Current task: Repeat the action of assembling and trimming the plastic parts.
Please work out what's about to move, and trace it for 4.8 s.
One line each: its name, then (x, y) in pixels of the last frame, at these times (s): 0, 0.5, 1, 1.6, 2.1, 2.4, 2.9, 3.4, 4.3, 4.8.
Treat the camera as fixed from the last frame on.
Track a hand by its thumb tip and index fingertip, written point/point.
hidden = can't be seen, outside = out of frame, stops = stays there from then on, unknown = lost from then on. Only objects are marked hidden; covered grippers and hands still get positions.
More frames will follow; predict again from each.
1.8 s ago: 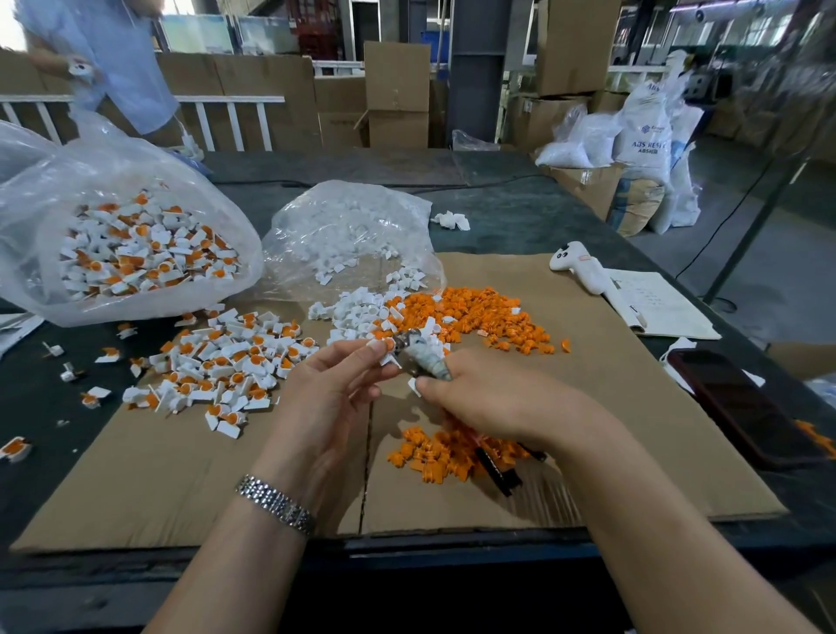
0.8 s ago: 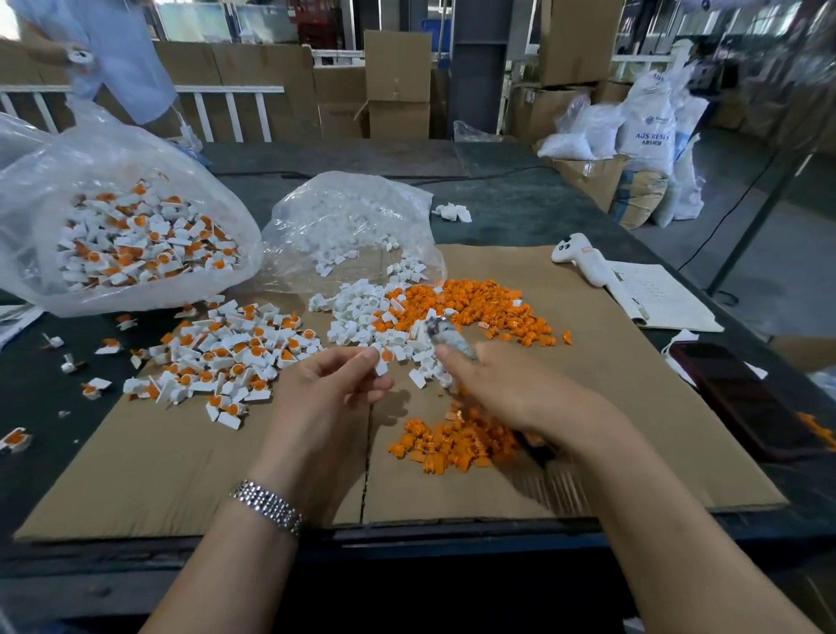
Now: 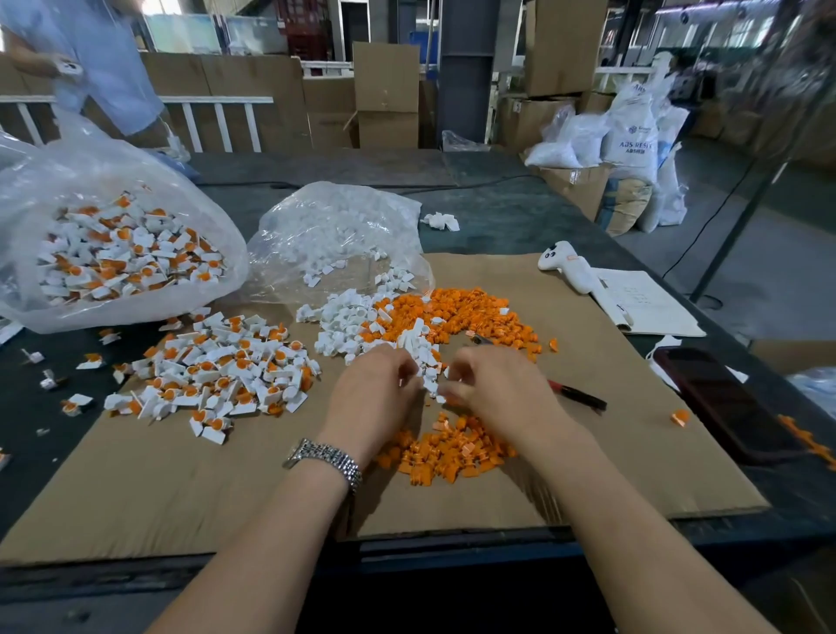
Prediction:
small white plastic part: hidden (393, 389) (401, 387) (399, 391) (393, 387) (373, 377) (382, 366) (386, 365) (383, 370) (381, 377)
small orange plastic part: hidden hidden (415, 364) (398, 373) (405, 364) (385, 365) (390, 358) (393, 358) (390, 369) (388, 377)
left hand: (419, 367)/(414, 365) (409, 380)/(403, 371) (395, 382)/(403, 370) (396, 385)/(395, 375) (392, 382)/(400, 366) (374, 374)/(379, 359) (379, 366)/(387, 351) (384, 360)/(387, 347) (382, 379)/(385, 375) (384, 388)/(387, 385)
right hand: (435, 382)/(452, 378) (448, 373)/(443, 381) (422, 356)/(420, 360) (405, 364)/(403, 366) (409, 358)/(407, 362) (390, 358)/(392, 361) (395, 356)/(394, 358) (393, 353)/(399, 360) (386, 371)/(386, 353) (383, 380)/(382, 370)

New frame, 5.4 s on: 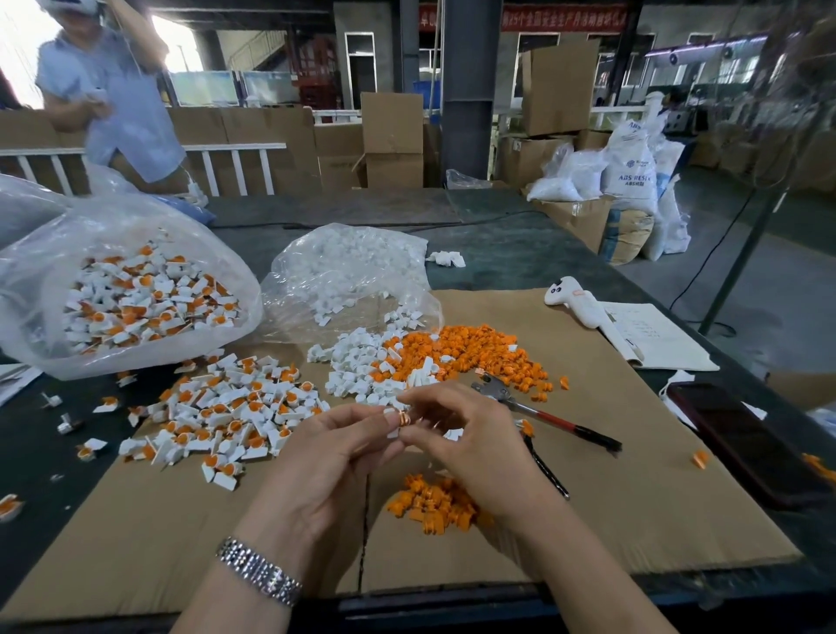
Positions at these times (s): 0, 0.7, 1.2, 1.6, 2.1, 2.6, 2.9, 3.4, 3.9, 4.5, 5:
cutting pliers with red and black handles: (521, 414) (521, 414) (512, 404) (512, 399) (436, 433) (424, 446) (427, 453) (505, 408) (494, 398) (517, 411) (517, 411)
small white plastic part: (396, 424) (394, 421) (388, 409) (393, 408) (381, 391) (383, 403) (381, 410) (305, 401) hidden hidden hidden
small orange plastic part: (404, 418) (402, 421) (396, 412) (399, 403) (386, 385) (386, 396) (386, 402) hidden hidden hidden hidden
left hand: (396, 429)/(397, 424) (400, 433)/(395, 426) (390, 425)/(389, 413) (394, 415)/(390, 404) (382, 391)/(378, 388) (382, 404)/(381, 402) (377, 403)/(381, 403) (317, 394)/(318, 369) (429, 408)/(424, 394) (401, 420)/(400, 407) (402, 435)/(394, 405)
right hand: (403, 431)/(399, 396) (403, 434)/(399, 409) (492, 403)/(517, 394) (504, 407)/(525, 418) (420, 438)/(420, 458) (396, 435)/(417, 468) (402, 440)/(416, 479) (482, 408)/(519, 400) (477, 395)/(496, 381) (441, 458)/(447, 450) (439, 391)/(425, 393)

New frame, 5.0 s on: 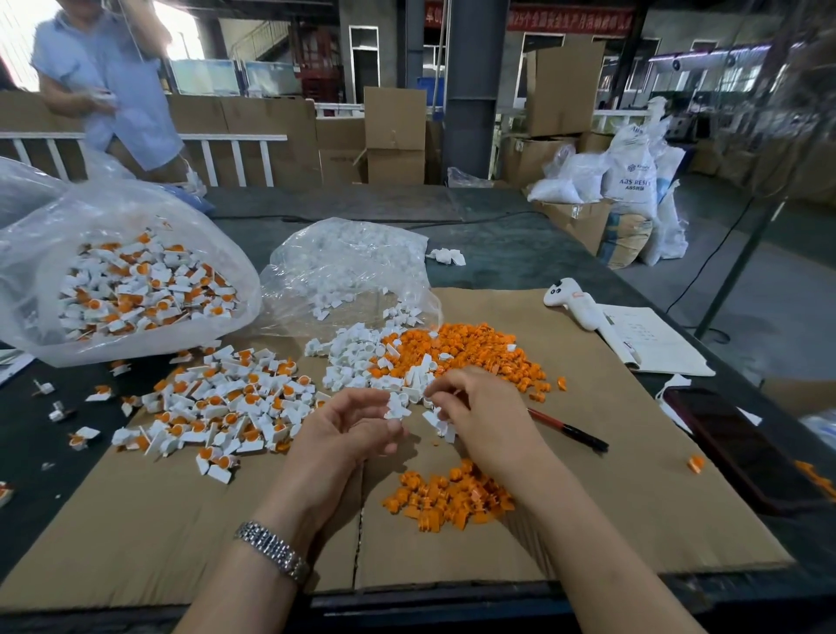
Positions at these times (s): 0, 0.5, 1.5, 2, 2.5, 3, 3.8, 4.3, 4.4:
cutting pliers with red and black handles: (536, 416) (536, 416) (536, 416) (536, 416) (536, 416) (536, 416) (513, 381) (441, 421) (439, 423)
small white plastic part: (389, 416) (393, 415) (389, 415) (386, 412) (393, 421) (395, 419) (393, 400) (383, 386) (383, 388)
small orange plastic part: (427, 400) (398, 412) (397, 412) (396, 414) (402, 418) (404, 417) (395, 391) (387, 378) (388, 380)
left hand: (400, 432)/(392, 401) (406, 431)/(393, 401) (392, 435)/(389, 418) (392, 418)/(391, 421) (397, 417)/(397, 420) (399, 422)/(391, 423) (393, 393)/(390, 393) (384, 379)/(382, 380) (384, 381)/(384, 386)
right hand: (437, 388)/(424, 390) (399, 402)/(401, 405) (393, 405)/(406, 417) (395, 416)/(393, 402) (402, 425)/(399, 405) (398, 428)/(394, 406) (497, 398)/(501, 409) (416, 427)/(420, 450) (413, 426)/(419, 449)

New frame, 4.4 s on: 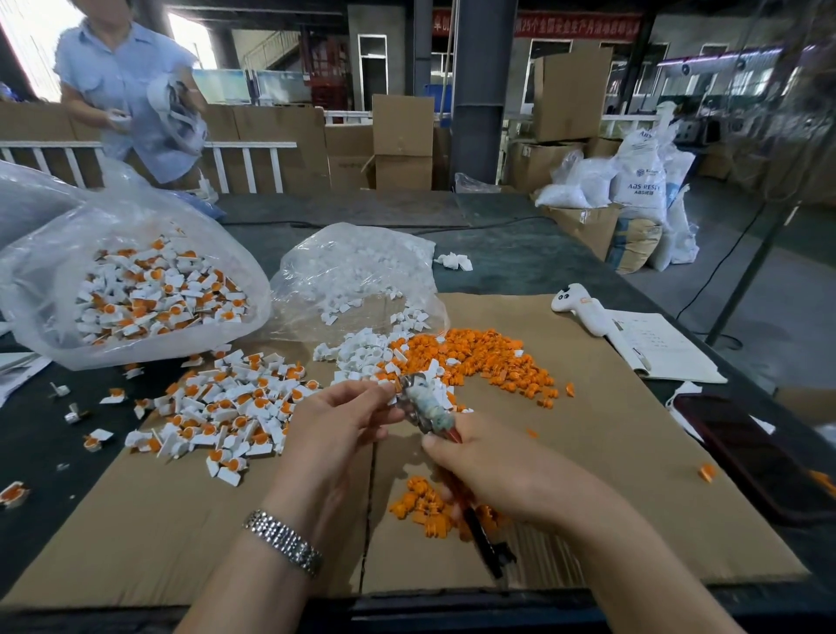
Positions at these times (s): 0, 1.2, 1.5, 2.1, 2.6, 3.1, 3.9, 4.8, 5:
cutting pliers with red and black handles: (447, 429) (499, 406) (494, 403) (497, 396) stops
small white plastic part: hidden hidden hidden hidden (429, 430) (425, 408) (419, 404) (420, 404) (418, 411)
small orange plastic part: hidden hidden hidden hidden hidden (458, 397) (428, 402) (429, 407) (427, 412)
left hand: (392, 387)/(391, 391) (452, 419)/(457, 409) (454, 430)/(461, 413) (447, 431)/(440, 429) (428, 437)/(425, 428) (422, 428)/(428, 410) (423, 424)/(422, 405) (425, 410)/(423, 401) (420, 410)/(421, 405)
right hand: (420, 431)/(426, 454) (473, 416)/(512, 399) (500, 425)/(507, 417) (502, 444)/(493, 447) (478, 413)/(470, 414) (468, 393)/(465, 391) (431, 400)/(436, 408) (430, 411)/(424, 390) (426, 412)/(422, 393)

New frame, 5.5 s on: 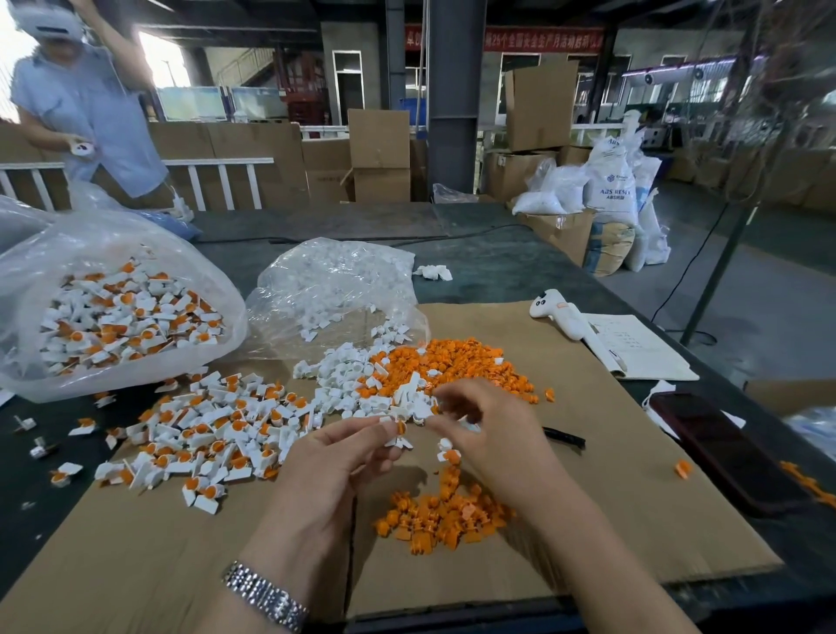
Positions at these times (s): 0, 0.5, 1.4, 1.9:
cutting pliers with red and black handles: (549, 434) (479, 420) (422, 444) (421, 450)
small white plastic part: (395, 434) (392, 433) (368, 397) (380, 413)
small orange plastic part: (400, 427) (392, 424) (374, 393) (383, 406)
left hand: (397, 432)/(394, 426) (389, 430)/(386, 423) (369, 398)/(369, 395) (379, 409)/(380, 408)
right hand: (425, 418)/(429, 390) (476, 428)/(495, 418) (396, 444)/(399, 460) (391, 447)/(412, 474)

